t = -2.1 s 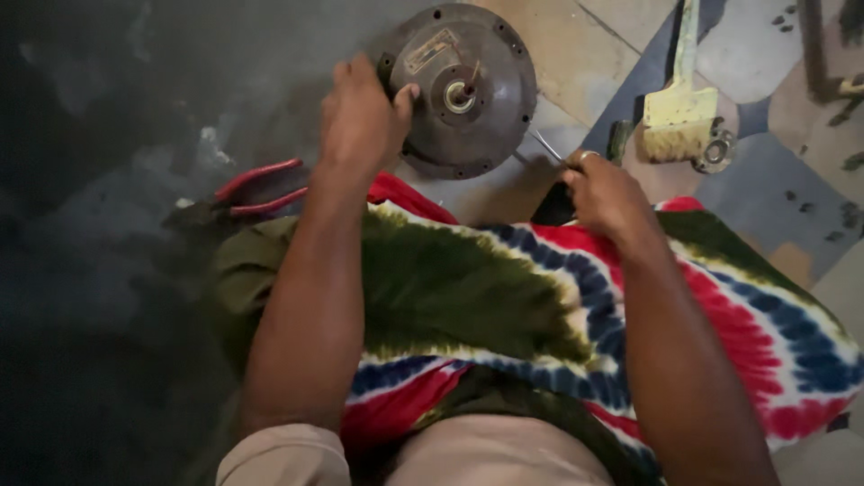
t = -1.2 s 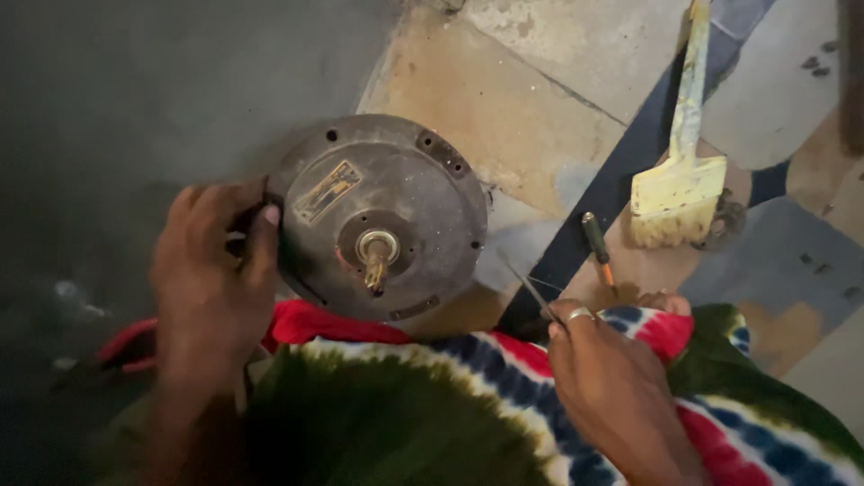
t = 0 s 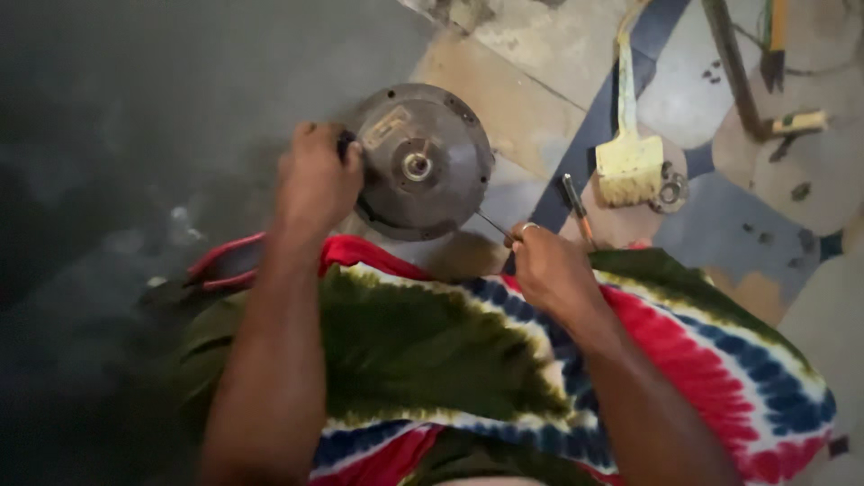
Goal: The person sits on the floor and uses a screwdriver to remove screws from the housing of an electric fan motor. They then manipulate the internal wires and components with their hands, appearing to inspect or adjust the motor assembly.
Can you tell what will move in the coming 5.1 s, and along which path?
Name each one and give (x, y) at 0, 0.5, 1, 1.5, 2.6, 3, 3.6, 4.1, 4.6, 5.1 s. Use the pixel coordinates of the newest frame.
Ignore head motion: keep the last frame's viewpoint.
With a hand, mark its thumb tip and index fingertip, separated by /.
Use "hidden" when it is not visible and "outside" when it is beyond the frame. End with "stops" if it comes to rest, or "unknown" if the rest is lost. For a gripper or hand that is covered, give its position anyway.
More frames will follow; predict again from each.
blue-handled screwdriver: (520, 244) (513, 240) (535, 203) (527, 219) (526, 213) (537, 221) (527, 224) (524, 216) (531, 209) (524, 236)
left hand: (355, 145)/(340, 134) (359, 143)/(345, 132) (369, 157)/(337, 146) (368, 163)/(345, 141) (384, 155)/(345, 138) (384, 161)/(341, 148) (370, 133)/(356, 128) (370, 132)/(353, 122) (368, 139)/(354, 130) (363, 144)/(351, 122)
right hand: (517, 241)/(511, 236) (509, 238)/(502, 234) (522, 209)/(515, 199) (513, 221)/(510, 208) (516, 211)/(514, 199) (527, 216)/(525, 209) (514, 219)/(514, 213) (510, 213)/(511, 210) (514, 208)/(510, 198) (506, 234)/(506, 227)

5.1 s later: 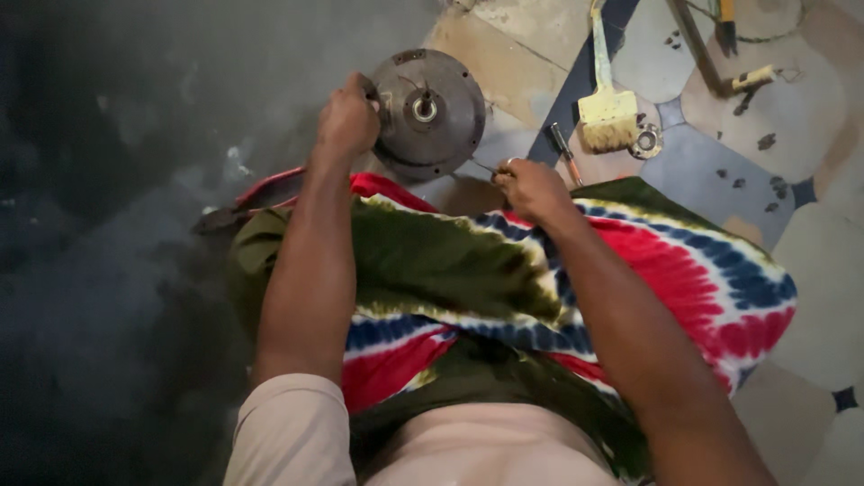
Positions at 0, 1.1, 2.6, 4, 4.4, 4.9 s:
round grey fan motor housing: (424, 115) (443, 98) (446, 104) (441, 94) (439, 97) (442, 90)
blue-handled screwdriver: (510, 180) (524, 133) (532, 130) (527, 143) (518, 161) (538, 132)
left hand: (371, 106)/(361, 89) (395, 136)/(382, 127) (400, 139)/(376, 126) (398, 131)/(373, 107) (394, 125)/(374, 104) (407, 135)/(373, 95)
right hand: (494, 176)/(495, 175) (513, 130)/(510, 120) (518, 126)/(516, 116) (507, 142)/(505, 132) (504, 155)/(503, 150) (514, 139)/(509, 126)

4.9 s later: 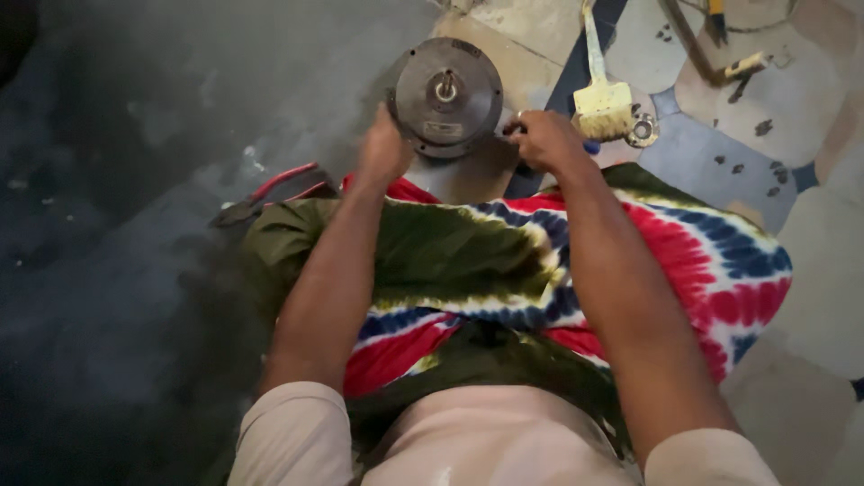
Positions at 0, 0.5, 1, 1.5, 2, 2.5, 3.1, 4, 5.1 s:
round grey fan motor housing: (445, 97) (448, 97) (453, 99) (444, 89) (450, 70) (457, 62) (453, 66) stops
blue-handled screwdriver: (536, 136) (519, 145) (497, 173) (514, 146) (508, 141) (505, 141) (510, 140) (480, 163) (484, 178)
left hand: (412, 139)/(380, 100) (423, 144)/(386, 135) (419, 141)/(390, 123) (399, 122)/(375, 94) (393, 101)/(409, 104) (373, 86)/(401, 99) (389, 91)/(403, 107) (403, 108)/(394, 99) (409, 112)/(403, 107)
right hand: (513, 142)/(509, 131) (517, 146)/(516, 142) (496, 170)/(490, 171) (497, 149)/(489, 136) (501, 132)/(504, 116) (496, 141)/(493, 133) (506, 136)/(502, 126) (476, 153)/(476, 150) (477, 149)/(467, 148)

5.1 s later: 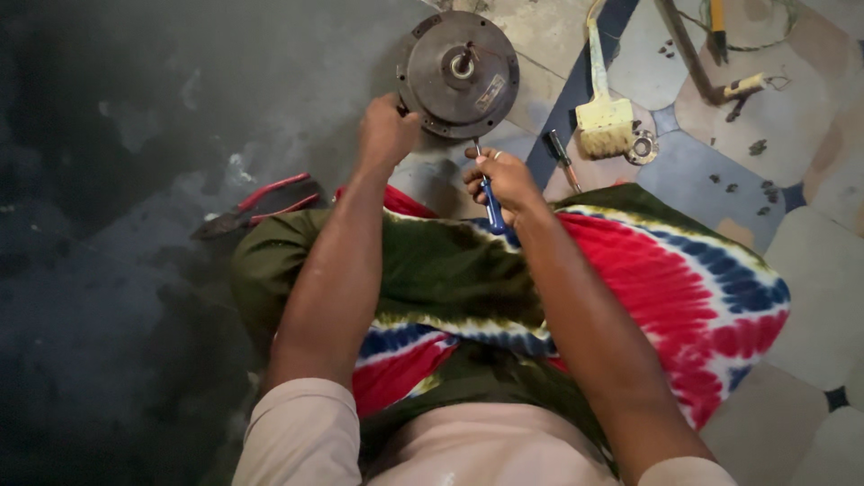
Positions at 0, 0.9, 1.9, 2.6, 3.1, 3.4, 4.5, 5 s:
round grey fan motor housing: (459, 76) (459, 78) (453, 78) (448, 88) (452, 88) (454, 91) (445, 92) (445, 86)
blue-handled screwdriver: (489, 190) (541, 184) (483, 179) stops
left hand: (411, 118)/(405, 113) (409, 95)/(412, 95) (406, 84)/(398, 89) (404, 79)/(382, 88) (404, 80)/(393, 106) (403, 79)/(395, 99) (362, 63)/(367, 74) (379, 66)/(382, 76)
right hand: (479, 159)/(468, 157) (535, 163)/(536, 157) (504, 76)/(510, 83) (487, 88)/(503, 95) (491, 95)/(511, 86) (492, 90)/(512, 86) (509, 77)/(509, 72) (504, 76)/(502, 65)

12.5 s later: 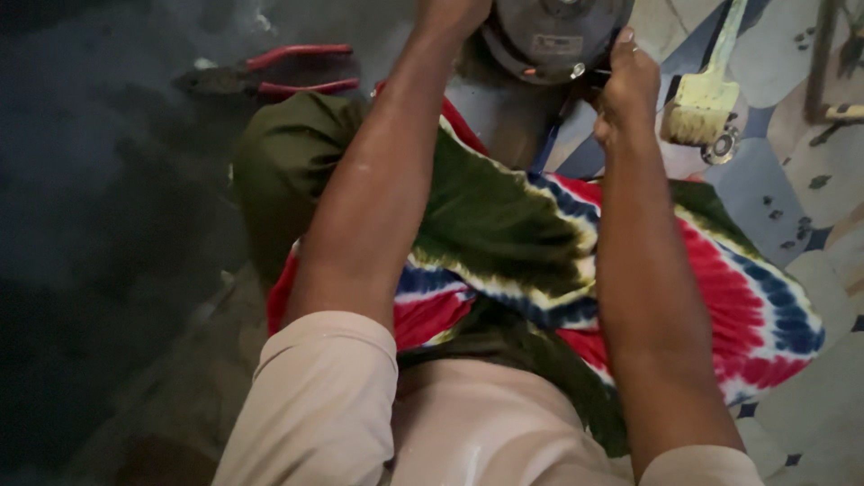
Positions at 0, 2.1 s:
right hand: (630, 35)/(601, 39) (618, 21)/(594, 33)

